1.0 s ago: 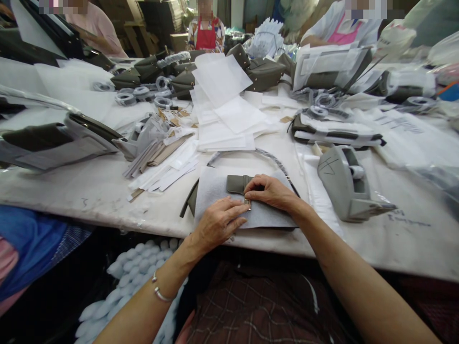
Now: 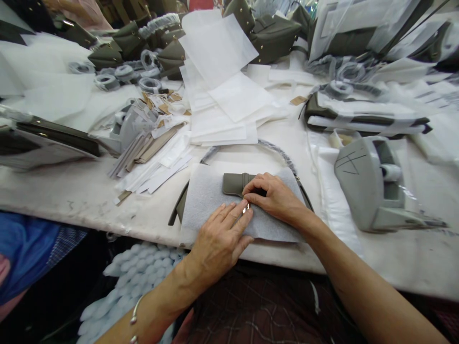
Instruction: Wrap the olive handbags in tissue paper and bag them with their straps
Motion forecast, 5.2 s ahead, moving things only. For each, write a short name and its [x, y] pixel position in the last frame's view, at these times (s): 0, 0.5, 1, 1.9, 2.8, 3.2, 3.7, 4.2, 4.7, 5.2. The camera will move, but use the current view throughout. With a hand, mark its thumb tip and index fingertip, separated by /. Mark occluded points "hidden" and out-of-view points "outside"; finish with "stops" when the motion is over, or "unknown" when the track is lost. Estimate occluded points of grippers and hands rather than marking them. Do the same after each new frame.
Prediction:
olive handbag with tissue-covered flap: [244, 202] [242, 203] [241, 207] [240, 206] [241, 208] [242, 206] [242, 208] [241, 210] [243, 208] [243, 218]
left hand: [249, 235]/[254, 212] [247, 242]/[252, 214] [243, 238]/[249, 217] [246, 242]/[243, 227] [246, 242]/[249, 218] [245, 238]/[246, 213] [256, 243]/[252, 220] [254, 244]/[248, 216] [253, 239]/[249, 216] [250, 240]/[248, 220]
right hand: [246, 196]/[246, 198] [247, 199]/[243, 200] [246, 203]/[245, 206] [243, 206]/[242, 198] [242, 198]/[241, 193] [239, 198]/[240, 194] [244, 202]/[241, 196] [246, 203]/[242, 195] [247, 201]/[242, 193] [244, 209]/[246, 215]

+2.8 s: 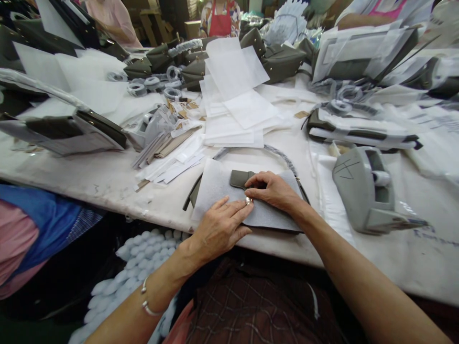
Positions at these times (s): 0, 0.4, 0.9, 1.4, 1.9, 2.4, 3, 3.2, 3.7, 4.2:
left hand: [249, 228]/[254, 207] [248, 226]/[251, 204] [258, 231]/[255, 211] [256, 233]/[252, 207] [256, 228]/[253, 208] [253, 229]/[252, 211] [250, 226]/[249, 214] [251, 226]/[251, 213] [221, 220]/[215, 195] [254, 211]/[242, 184]
right hand: [247, 192]/[247, 188] [244, 192]/[246, 189] [249, 196]/[246, 191] [250, 197]/[248, 190] [252, 195]/[248, 189] [249, 201]/[250, 207] [250, 197]/[250, 200] [237, 188]/[235, 178] [237, 198]/[235, 179] [243, 198]/[237, 181]

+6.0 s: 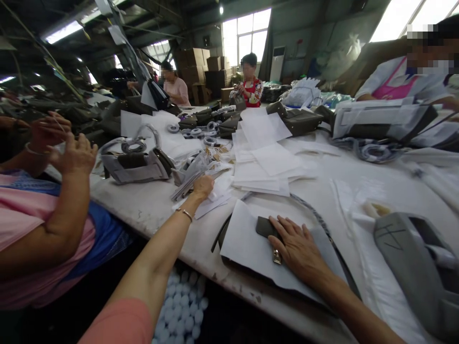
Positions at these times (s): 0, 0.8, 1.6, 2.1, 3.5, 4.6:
left hand: [215, 184]/[210, 182] [275, 238]/[280, 219] [280, 262]/[283, 247] [276, 256]/[283, 244] [285, 274]/[286, 257] [274, 279]/[287, 255]
right hand: [272, 237]/[270, 219] [272, 235]/[270, 217] [285, 205]/[286, 209] [366, 262]/[366, 264] [242, 206]/[235, 200] [362, 193]/[369, 196]

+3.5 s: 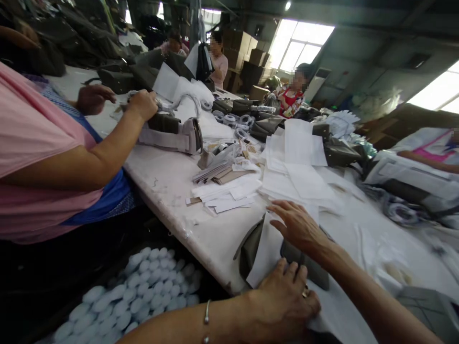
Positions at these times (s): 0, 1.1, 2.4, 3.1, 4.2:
olive handbag with tissue-covered flap: [305, 282] [287, 274] [301, 274] [306, 277] [305, 281]
left hand: [310, 311]/[311, 291] [285, 306]/[309, 288] [274, 279]/[288, 284] [304, 307]/[319, 305] [301, 322]/[318, 312]
right hand: [272, 218]/[264, 209] [392, 250]/[396, 254] [319, 332]/[306, 296] [405, 337]/[384, 322] outside

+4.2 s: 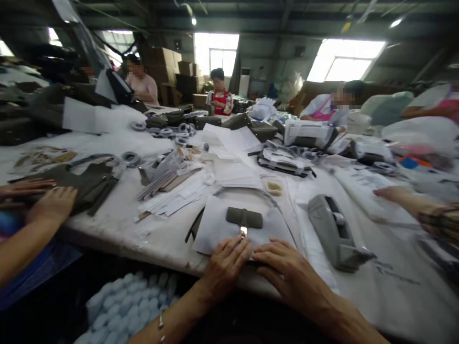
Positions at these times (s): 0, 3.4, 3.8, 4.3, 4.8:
white foam stick: hidden hidden [247, 263] [230, 251] [248, 252]
right hand: [260, 271]/[249, 264] [254, 257]/[243, 235] [255, 274]/[242, 237] [258, 257]/[243, 244] [266, 258]/[251, 235]

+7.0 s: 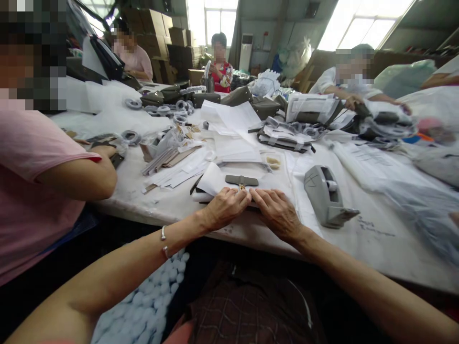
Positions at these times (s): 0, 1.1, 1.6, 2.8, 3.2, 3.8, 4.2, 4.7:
olive handbag with tissue-covered flap: [240, 187] [232, 182] [233, 184] [228, 182] [232, 185] stops
white foam stick: [203, 198] [198, 195] [233, 202] [231, 192] [240, 203] [263, 208] [261, 209] [259, 211]
long white tissue strip: hidden [296, 178] [302, 194] hidden [254, 228] [251, 222] [250, 227] [248, 226]
left hand: [243, 204]/[248, 198] [234, 199]/[241, 195] [233, 198]/[240, 193] [228, 193]/[228, 183] [232, 198]/[239, 193] [235, 203]/[241, 198] stops
right hand: [261, 205]/[250, 192] [271, 197]/[265, 191] [304, 213]/[302, 213] unknown

